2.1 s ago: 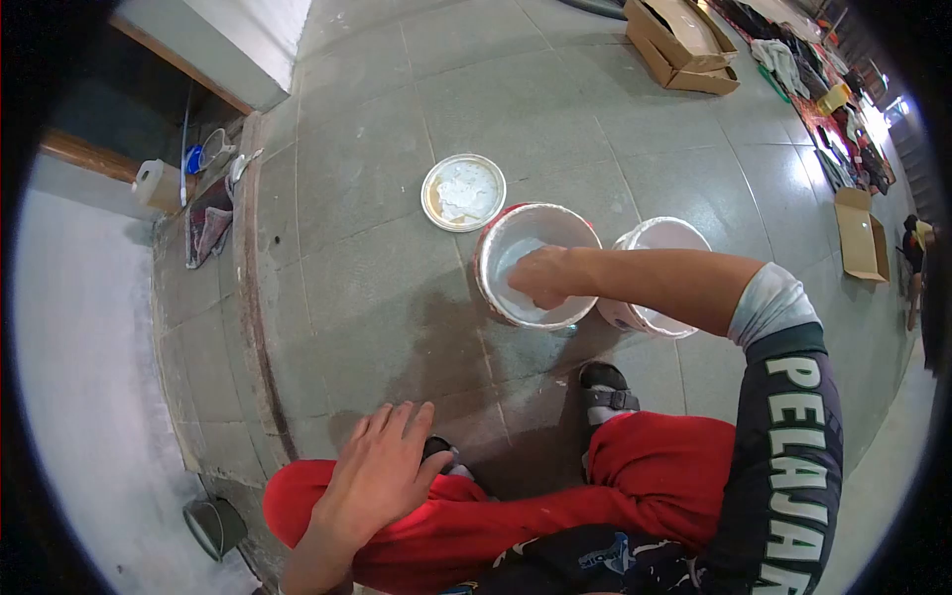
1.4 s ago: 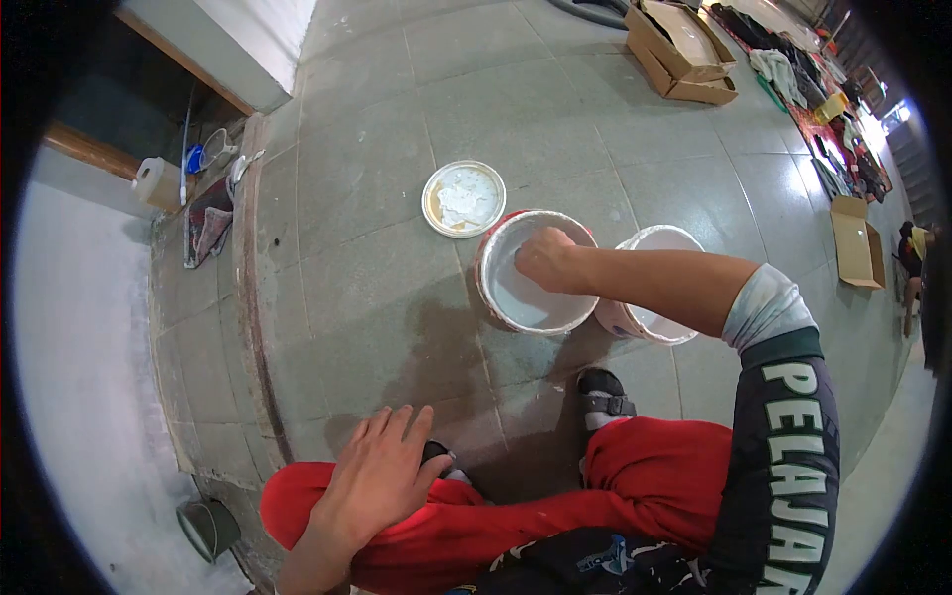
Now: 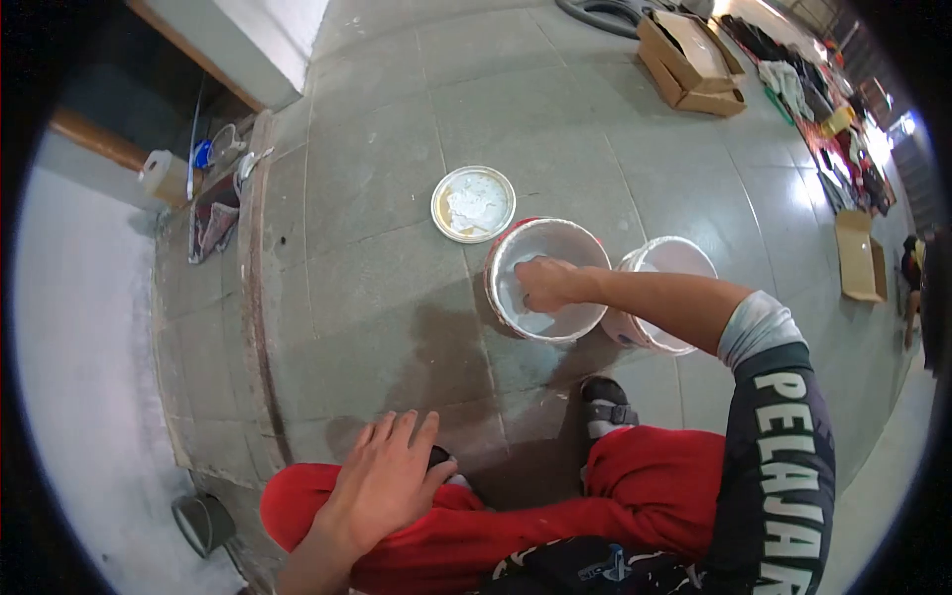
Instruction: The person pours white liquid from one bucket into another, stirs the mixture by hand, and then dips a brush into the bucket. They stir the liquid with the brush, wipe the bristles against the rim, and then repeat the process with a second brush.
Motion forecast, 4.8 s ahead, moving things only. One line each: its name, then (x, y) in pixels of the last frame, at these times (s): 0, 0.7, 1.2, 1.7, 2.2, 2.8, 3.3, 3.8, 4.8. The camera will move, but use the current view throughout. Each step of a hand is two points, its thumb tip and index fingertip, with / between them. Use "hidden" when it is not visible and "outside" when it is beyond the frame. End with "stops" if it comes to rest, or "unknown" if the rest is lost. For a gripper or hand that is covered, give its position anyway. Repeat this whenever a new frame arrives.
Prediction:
white paint bucket with red handle: (547, 280) (547, 280) (547, 280) (547, 280) (547, 280) (547, 280) (547, 280) (541, 291) (528, 297)
wooden-handled paintbrush: (524, 299) (524, 279) (538, 277) hidden hidden (532, 299) (488, 300) stops
left hand: (452, 464)/(430, 412) (464, 459)/(445, 407) (457, 463)/(435, 411) (452, 463)/(429, 412) (452, 467)/(430, 415) (452, 458)/(432, 410) (470, 343)/(471, 334) (480, 318)/(486, 293) (476, 329)/(477, 310)
right hand: (534, 296)/(529, 287) (536, 286)/(546, 272) (555, 271)/(554, 255) (537, 300)/(532, 293) (547, 276)/(542, 274) (554, 302)/(547, 292) (544, 172)/(547, 193) (534, 200)/(531, 228) (503, 214)/(505, 237)

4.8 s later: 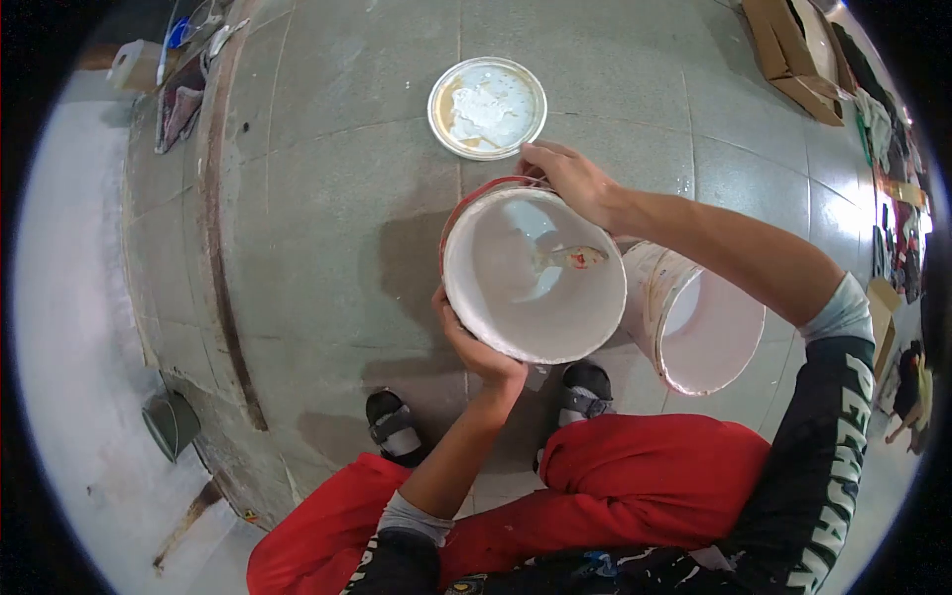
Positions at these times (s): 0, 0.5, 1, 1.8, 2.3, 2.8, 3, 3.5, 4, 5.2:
white paint bucket with red handle: (533, 271) (462, 290) (461, 289) (458, 281) (455, 280) (460, 286) (470, 287) (463, 306) stops
wooden-handled paintbrush: (562, 259) (562, 259) (562, 259) (562, 259) (562, 259) (562, 259) (562, 259) (562, 259) (448, 266) hidden
left hand: (452, 300)/(460, 267) (347, 338)/(352, 293) (354, 296)/(383, 237) (409, 287)/(382, 231) (419, 285)/(382, 229) (420, 276)/(382, 227) (409, 295)/(383, 244) (335, 442)/(331, 427) (403, 489)/(376, 463) (384, 448)/(358, 419)
right hand: (527, 142)/(521, 172) (479, 128)/(476, 158) (502, 189)/(491, 212) (501, 209)/(492, 211) (499, 213)/(492, 209) (490, 207)/(491, 208) (498, 184)/(485, 199) (507, 223)/(512, 197) (494, 276)/(491, 257) (469, 287)/(463, 276)

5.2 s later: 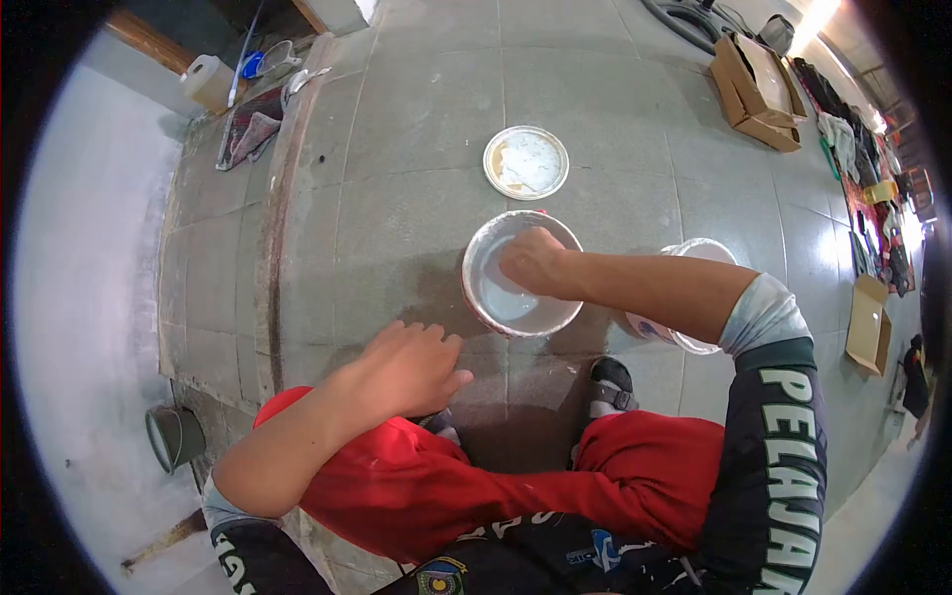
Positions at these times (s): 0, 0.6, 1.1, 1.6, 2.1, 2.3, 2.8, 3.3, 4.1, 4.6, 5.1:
round white bucket lid: (525, 162) (525, 162) (525, 162) (525, 162) (524, 162) (523, 164) (678, 138) (721, 269) (709, 292) (696, 268) (699, 294)
left hand: (464, 374)/(440, 354) (464, 376)/(452, 349) (466, 375)/(464, 333) (440, 405)/(440, 350) (363, 495)/(348, 472) (375, 495)/(353, 463) (443, 408)/(438, 363) (453, 391)/(451, 350) (440, 391)/(437, 350) (433, 392)/(430, 348) (409, 407)/(414, 357)
right hand: (523, 274)/(518, 268) (521, 285)/(525, 283) (534, 293)/(533, 291) (529, 243)/(542, 241) (562, 167)/(572, 165) (561, 166)/(570, 163) (690, 135)/(693, 131) (726, 323)/(725, 310) (703, 350)/(704, 343) (643, 323)/(650, 281) (682, 353)/(708, 265)

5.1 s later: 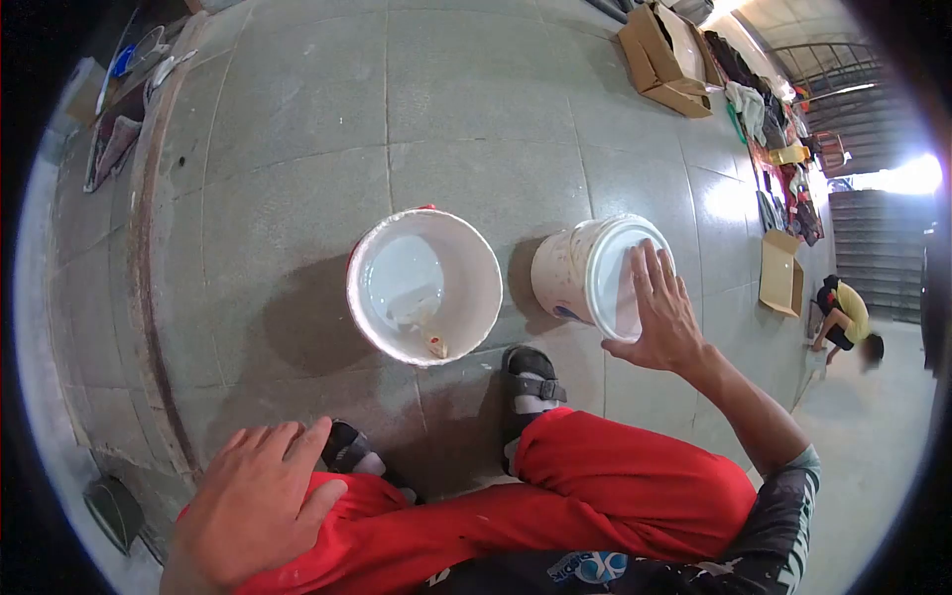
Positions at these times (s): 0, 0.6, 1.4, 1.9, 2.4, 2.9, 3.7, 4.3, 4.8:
wooden-handled paintbrush: (427, 329) (427, 329) (427, 329) (427, 329) (427, 329) hidden hidden (394, 289) (399, 271)
left hand: (331, 488)/(315, 423) (332, 485)/(313, 419) (342, 485)/(321, 417) (336, 479)/(322, 411) (352, 479)/(333, 417) (358, 481)/(336, 428) (367, 463)/(342, 423) (366, 465)/(346, 410) (376, 475)/(354, 418)
right hand: (614, 340)/(638, 246) (615, 321)/(629, 266) (622, 251)/(639, 203) (621, 256)/(640, 205) (464, 317)/(463, 287) (441, 293)/(438, 281) (431, 291)/(424, 285) (421, 304)/(433, 305) (414, 290)/(416, 289)

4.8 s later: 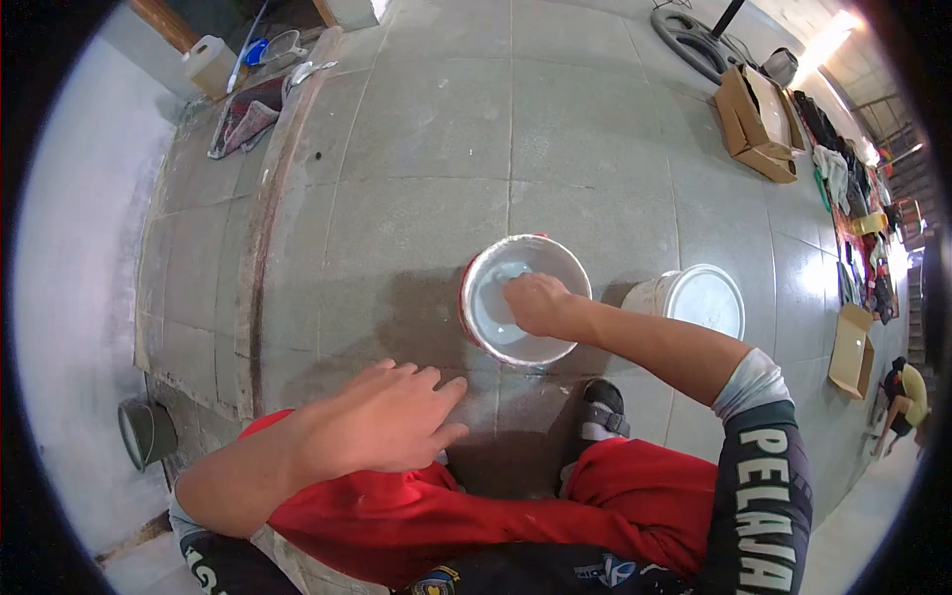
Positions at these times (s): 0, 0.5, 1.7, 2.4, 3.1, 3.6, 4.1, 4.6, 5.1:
left hand: (455, 430)/(449, 383) (448, 443)/(444, 395) (461, 429)/(448, 391) (462, 428)/(444, 398) (460, 426)/(447, 396) (457, 437)/(454, 392) (464, 433)/(462, 381) (475, 433)/(470, 380) (474, 433)/(469, 380)
right hand: (517, 304)/(519, 305) (522, 314)/(525, 312) (526, 318)/(523, 316) (535, 318)/(530, 315) (528, 306)/(529, 306) (529, 284)/(536, 282) (523, 323)/(519, 319) (531, 327)/(524, 320) (530, 330)/(523, 322)

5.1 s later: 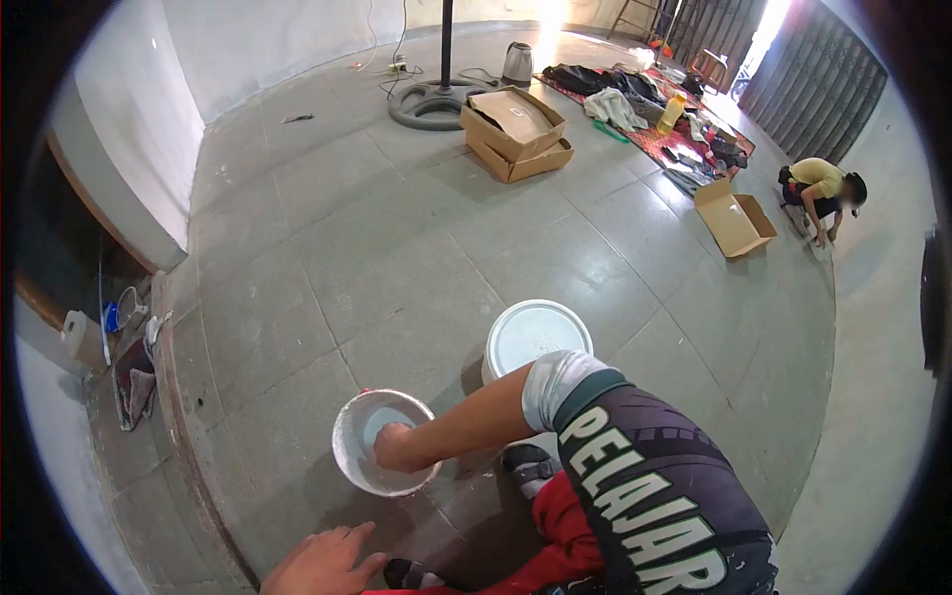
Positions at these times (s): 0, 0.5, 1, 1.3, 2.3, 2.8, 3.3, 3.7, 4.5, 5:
wooden-handled paintbrush: hidden hidden (378, 443) hidden hidden (371, 446) (388, 467) hidden hidden hidden
left hand: (386, 557)/(369, 523) (372, 558)/(355, 528) (374, 562)/(359, 540) (377, 561)/(362, 540) stops
right hand: (414, 455)/(406, 452) (400, 443)/(403, 442) (385, 441)/(395, 437) (388, 431)/(391, 430) (398, 438)/(399, 437) (385, 439)/(387, 432) (416, 461)/(420, 461) (389, 439)/(389, 439) (387, 448)/(389, 449) (398, 447)/(399, 445)

